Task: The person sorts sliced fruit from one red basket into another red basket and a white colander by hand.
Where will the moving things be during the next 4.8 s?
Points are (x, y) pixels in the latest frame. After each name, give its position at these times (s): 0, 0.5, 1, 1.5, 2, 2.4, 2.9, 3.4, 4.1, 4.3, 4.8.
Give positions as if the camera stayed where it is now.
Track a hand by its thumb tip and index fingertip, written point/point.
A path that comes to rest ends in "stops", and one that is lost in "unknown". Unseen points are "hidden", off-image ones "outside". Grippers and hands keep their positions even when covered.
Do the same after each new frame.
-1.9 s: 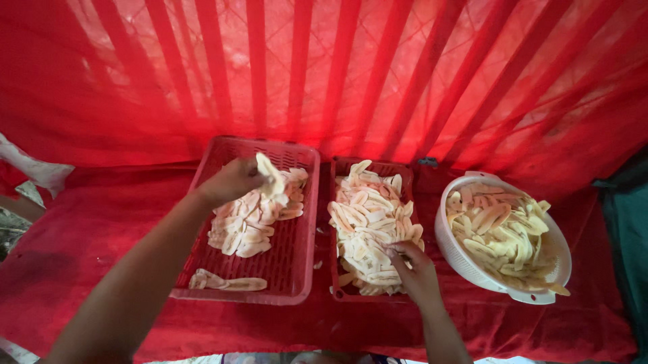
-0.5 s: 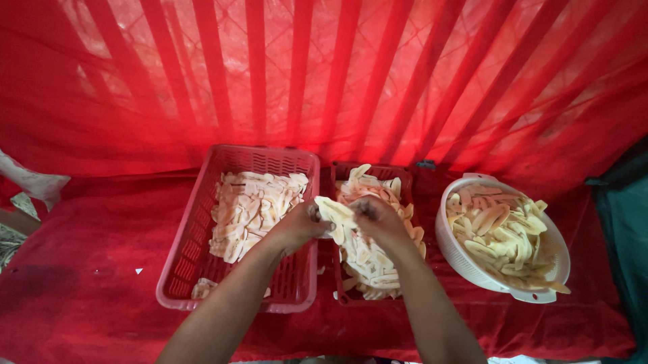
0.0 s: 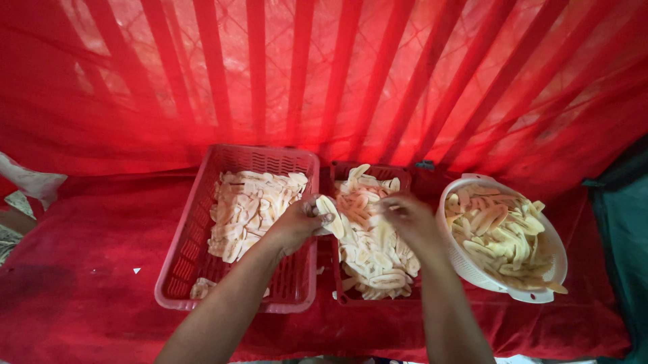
small bunch of banana slices: (330, 215) (330, 215) (338, 222) (348, 228) (340, 228) (360, 238) hidden hidden hidden hidden hidden
large bunch of banana slices: hidden hidden hidden hidden hidden (289, 192) (289, 192) (298, 188) (262, 168) (251, 173) (279, 198)
left hand: (330, 216)/(334, 206) (333, 216)/(332, 202) (341, 221)/(337, 218) (347, 230)/(341, 223) (340, 220)/(339, 214) (358, 235)/(366, 229) (285, 223)/(297, 204) (302, 202)/(303, 182) (256, 168)/(256, 159) (242, 167)/(246, 158) (273, 197)/(270, 180)
right hand: (380, 211)/(379, 206) (357, 225)/(358, 220) (380, 225)/(378, 213) (370, 222)/(373, 208) (405, 230)/(405, 213) (369, 250)/(370, 233) (398, 257)/(395, 247) (392, 259)/(391, 250) (389, 257)/(388, 251) (372, 252)/(370, 243) (297, 193)/(302, 171)

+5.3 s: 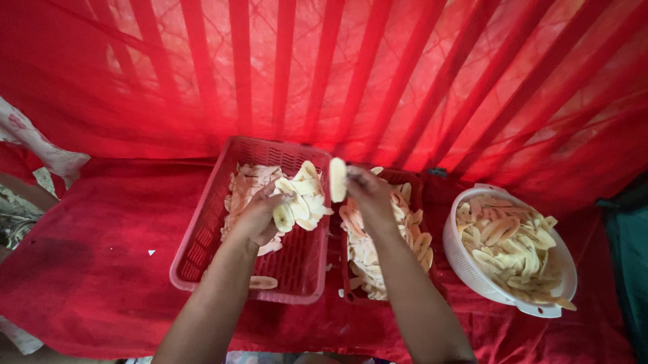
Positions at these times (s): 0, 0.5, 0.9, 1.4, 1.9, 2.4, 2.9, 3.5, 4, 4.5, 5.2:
large bunch of banana slices: (301, 198) (308, 208) (313, 217) (302, 206) (301, 204) (300, 194) (298, 193) (296, 190) (302, 192) (299, 185) (310, 198)
left hand: (286, 195)/(292, 179) (298, 207)/(305, 189) (304, 213)/(313, 197) (290, 198)/(299, 188) (274, 185)/(299, 185) (282, 189)/(297, 179) (280, 191)/(288, 169) (267, 182)/(294, 176) (291, 203)/(292, 172) (294, 201)/(294, 173) (300, 201)/(304, 176)
right hand: (348, 183)/(345, 173) (369, 208)/(366, 192) (342, 202)/(341, 201) (396, 185)/(393, 175) (314, 237)/(313, 219) (291, 224)/(302, 207) (361, 227)/(355, 213) (302, 224)/(295, 212) (385, 183)/(381, 175) (304, 207)/(304, 189) (392, 209)/(388, 200)

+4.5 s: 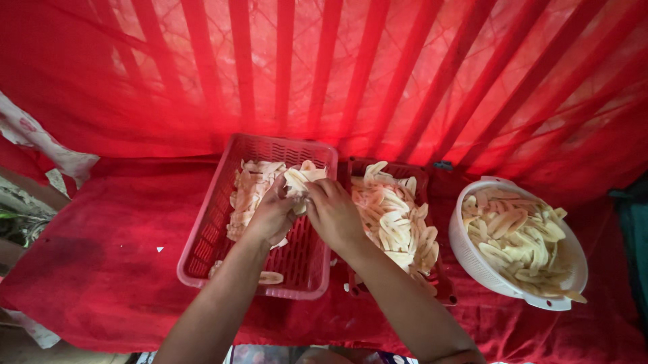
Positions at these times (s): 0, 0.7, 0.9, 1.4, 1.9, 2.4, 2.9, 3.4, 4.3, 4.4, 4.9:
large bunch of banana slices: (304, 182) (315, 194) (315, 199) (313, 209) (318, 210) (320, 215) (319, 216) (315, 212) (315, 204) stops
left hand: (300, 197)/(299, 170) (306, 197)/(309, 173) (308, 200)/(312, 175) (309, 206)/(314, 188) (310, 211)/(319, 191) (315, 212)/(321, 195) (314, 213)/(320, 195) (309, 203)/(315, 192) (310, 201)/(312, 184) stops
right hand: (309, 204)/(309, 185) (399, 205)/(394, 196) (355, 206)/(352, 191) (330, 202)/(321, 184) (375, 190)/(366, 178) (320, 188)/(318, 184) (398, 169)/(393, 176) (322, 219)/(323, 203) (379, 197)/(380, 190) (356, 207)/(357, 197) (333, 203)/(331, 195)

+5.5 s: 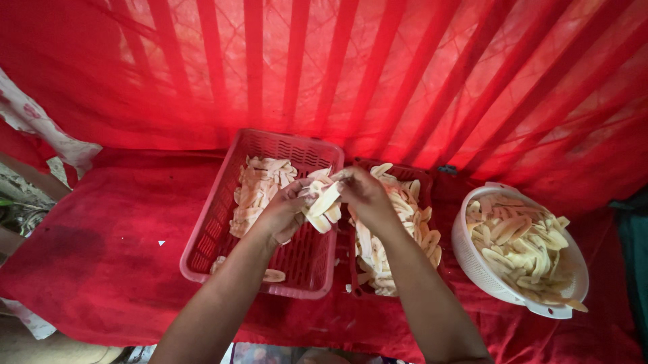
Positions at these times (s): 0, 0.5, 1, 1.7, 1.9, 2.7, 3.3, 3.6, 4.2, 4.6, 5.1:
large bunch of banana slices: (322, 201) (324, 201) (323, 208) (325, 216) (323, 212) (341, 196) (338, 196) (343, 203) (344, 203) (341, 200) (337, 189)
left hand: (311, 195)/(317, 181) (319, 201)/(320, 183) (323, 209)/(327, 188) (325, 215)/(332, 192) (319, 208)/(324, 190) (338, 182)/(345, 176) (335, 179)/(341, 179) (344, 191)/(349, 190) (339, 197)/(348, 178) (338, 194)/(344, 174) (330, 191)/(333, 161)
right hand: (336, 185)/(332, 180) (376, 205)/(374, 193) (357, 197)/(354, 189) (349, 193)/(347, 186) (390, 185)/(391, 172) (355, 175)/(356, 168) (420, 161)/(412, 160) (374, 186)/(372, 175) (388, 203)/(390, 196) (382, 193)/(379, 188) (347, 213)/(349, 193)

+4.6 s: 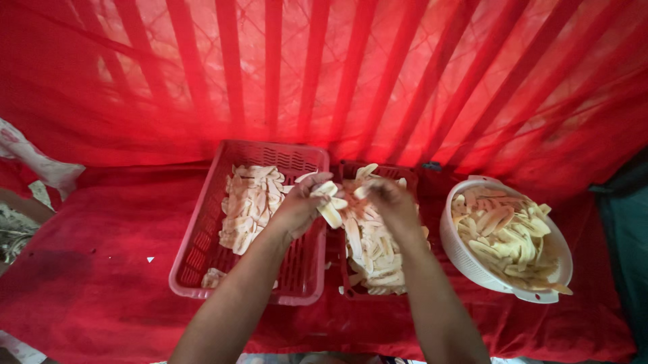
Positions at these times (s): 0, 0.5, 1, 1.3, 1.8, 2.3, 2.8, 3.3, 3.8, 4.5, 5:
large bunch of banana slices: (329, 202) (324, 192) (326, 187) (324, 189) (325, 189) (326, 190) (326, 190) (356, 185) hidden hidden hidden
few banana slices: hidden hidden hidden hidden hidden hidden hidden hidden (302, 182) (315, 170) (326, 159)
left hand: (326, 197)/(330, 176) (317, 194)/(318, 164) (323, 187)/(323, 163) (318, 182)/(325, 166) (317, 182)/(319, 163) (321, 183)/(326, 171) (325, 187)/(332, 170) (346, 184)/(339, 153) (306, 191)/(306, 182) (311, 177)/(312, 166) (328, 163)/(329, 157)
right hand: (369, 193)/(365, 187) (335, 215)/(336, 195) (331, 204)/(337, 181) (327, 204)/(337, 182) (385, 190)/(387, 185) (360, 191)/(358, 183) (387, 171)/(386, 166) (370, 174)/(367, 167) (388, 167)/(393, 156) (390, 169)/(393, 161) (372, 173)/(373, 163)

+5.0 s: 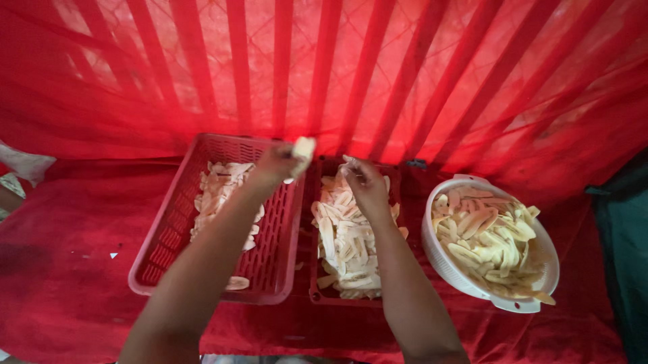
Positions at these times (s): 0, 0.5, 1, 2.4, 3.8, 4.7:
few banana slices: (301, 156) (326, 173) (334, 174) (333, 177) hidden hidden
clump of banana slices: hidden hidden (235, 184) (235, 184) (245, 189) (290, 157)
left hand: (303, 160)/(305, 154) (329, 178)/(331, 176) (327, 174)/(333, 165) (321, 170)/(324, 158) (250, 195)/(256, 192) (291, 147)/(290, 146)
right hand: (345, 171)/(347, 161) (364, 164)/(361, 160) (338, 179)/(341, 169) (341, 175)/(337, 169) (362, 166)/(360, 163) (349, 170)/(344, 164)

